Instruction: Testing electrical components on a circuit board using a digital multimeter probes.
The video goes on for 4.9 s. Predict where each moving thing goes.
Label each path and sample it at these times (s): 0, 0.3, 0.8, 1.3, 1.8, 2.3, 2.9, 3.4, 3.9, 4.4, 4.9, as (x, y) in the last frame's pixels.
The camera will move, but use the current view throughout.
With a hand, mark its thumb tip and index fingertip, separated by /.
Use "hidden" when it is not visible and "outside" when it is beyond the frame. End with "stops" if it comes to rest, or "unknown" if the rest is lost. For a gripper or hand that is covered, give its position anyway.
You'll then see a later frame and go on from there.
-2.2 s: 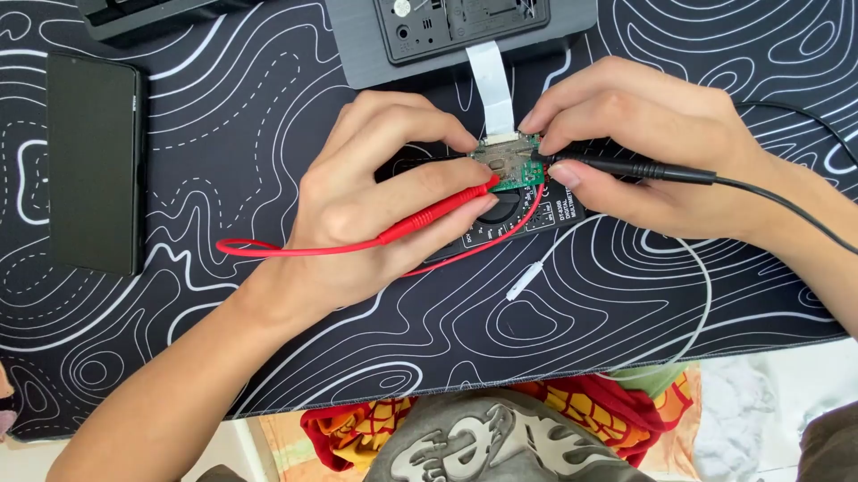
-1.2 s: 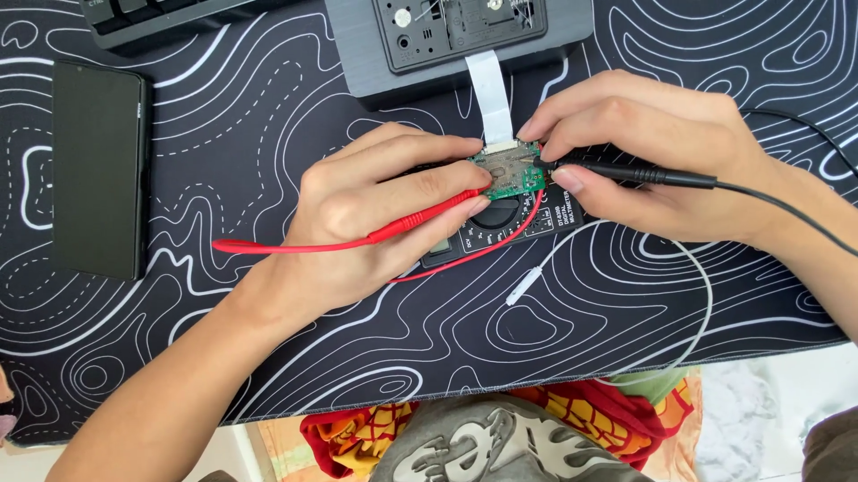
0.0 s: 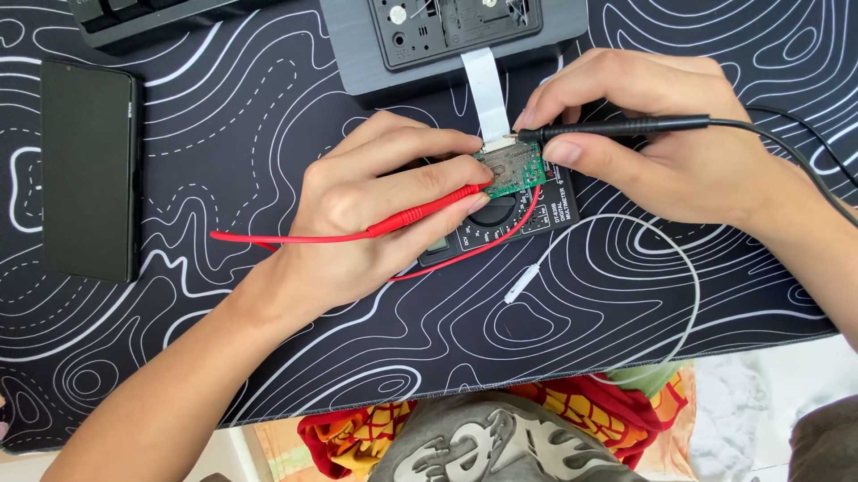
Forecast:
red multimeter probe: (425, 210) (424, 212) (421, 202) (420, 204) (420, 203) (418, 203) (416, 198) (417, 195) (407, 182) (410, 192) (413, 190)
black multimeter probe: (617, 127) (607, 112) (607, 102) (609, 107) (599, 122) (603, 121) (626, 131) (573, 149) (563, 153) (626, 123) (613, 131)
left hand: (481, 197)/(488, 174) (480, 198)/(487, 178) (479, 197)/(485, 174) (480, 195)/(484, 176) (479, 197)/(486, 174) (474, 197)/(484, 178) (470, 197)/(484, 174) (470, 197)/(484, 174) (464, 185)/(476, 161) (467, 189)/(478, 169) (470, 180)/(478, 164)
right hand: (549, 138)/(535, 120) (533, 127)/(525, 123) (530, 126)/(526, 119) (534, 125)/(527, 116) (525, 139)/(516, 127) (533, 136)/(523, 127) (558, 147)/(540, 123) (529, 258)/(516, 120) (513, 242)/(509, 123) (575, 129)/(542, 84) (547, 143)/(537, 131)

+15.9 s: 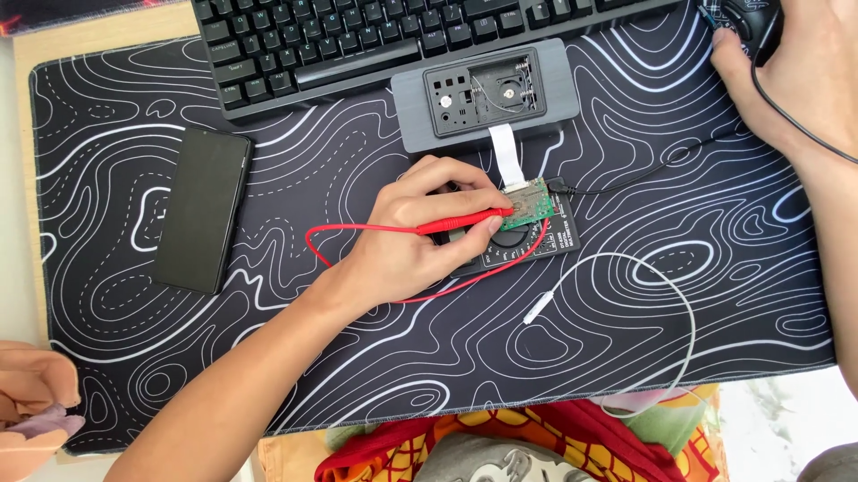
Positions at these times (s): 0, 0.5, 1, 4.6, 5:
black multimeter probe: hidden hidden (753, 38) hidden (764, 23)
black patterned computer mouse: hidden hidden (727, 20) hidden outside

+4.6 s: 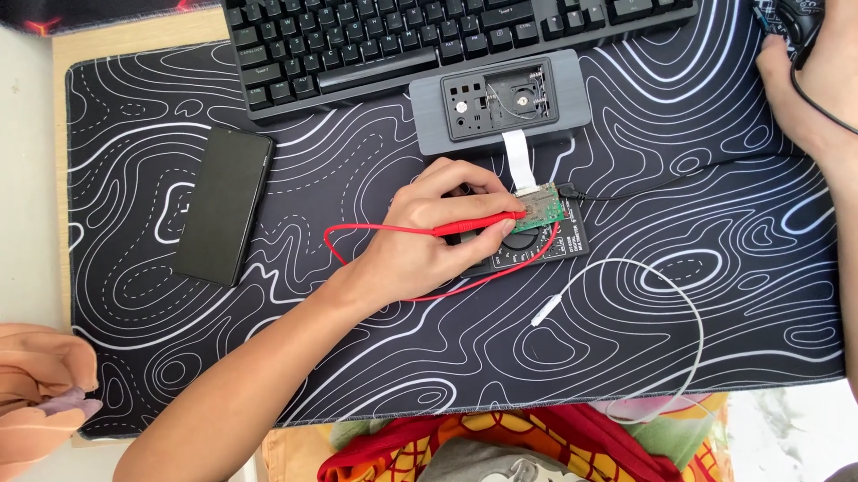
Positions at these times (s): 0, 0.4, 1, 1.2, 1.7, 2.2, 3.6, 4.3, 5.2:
black multimeter probe: hidden (776, 41) (777, 44) (778, 44) (776, 49) (774, 57) (778, 58) (792, 57) (619, 206)
black patterned computer mouse: hidden (753, 17) (751, 21) (752, 21) (751, 27) (751, 34) (754, 36) (770, 23) (772, 102)

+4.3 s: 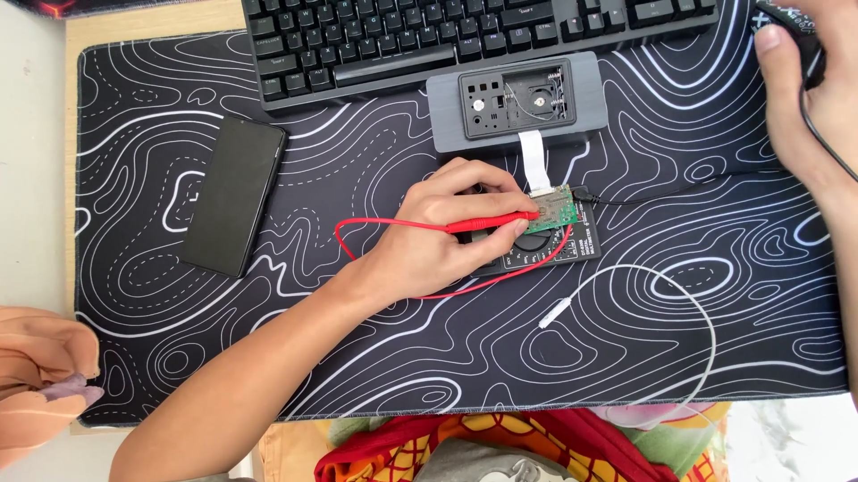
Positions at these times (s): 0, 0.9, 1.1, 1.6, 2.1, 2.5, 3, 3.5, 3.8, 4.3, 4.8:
red multimeter probe: (489, 222) (492, 227) (492, 228) (487, 227) (486, 232) (483, 235) (473, 248) (492, 235) (493, 237) (485, 234) (485, 234)
black multimeter probe: (812, 67) (634, 211) (646, 212) (646, 211) (644, 207) (643, 206) (644, 204) (644, 206) (645, 204) (644, 205) (610, 213)
black patterned computer mouse: (794, 32) (796, 111) hidden hidden hidden hidden hidden hidden hidden hidden hidden
right hand: (782, 25)/(762, 14) (596, 214)/(590, 200) (603, 211)/(600, 201) (601, 206)/(599, 199) (586, 211)/(585, 195) (584, 207)/(584, 194) (586, 206)/(583, 192) (585, 200)/(583, 193) (584, 198)/(584, 193) (584, 201)/(585, 193) (576, 280)/(568, 192)

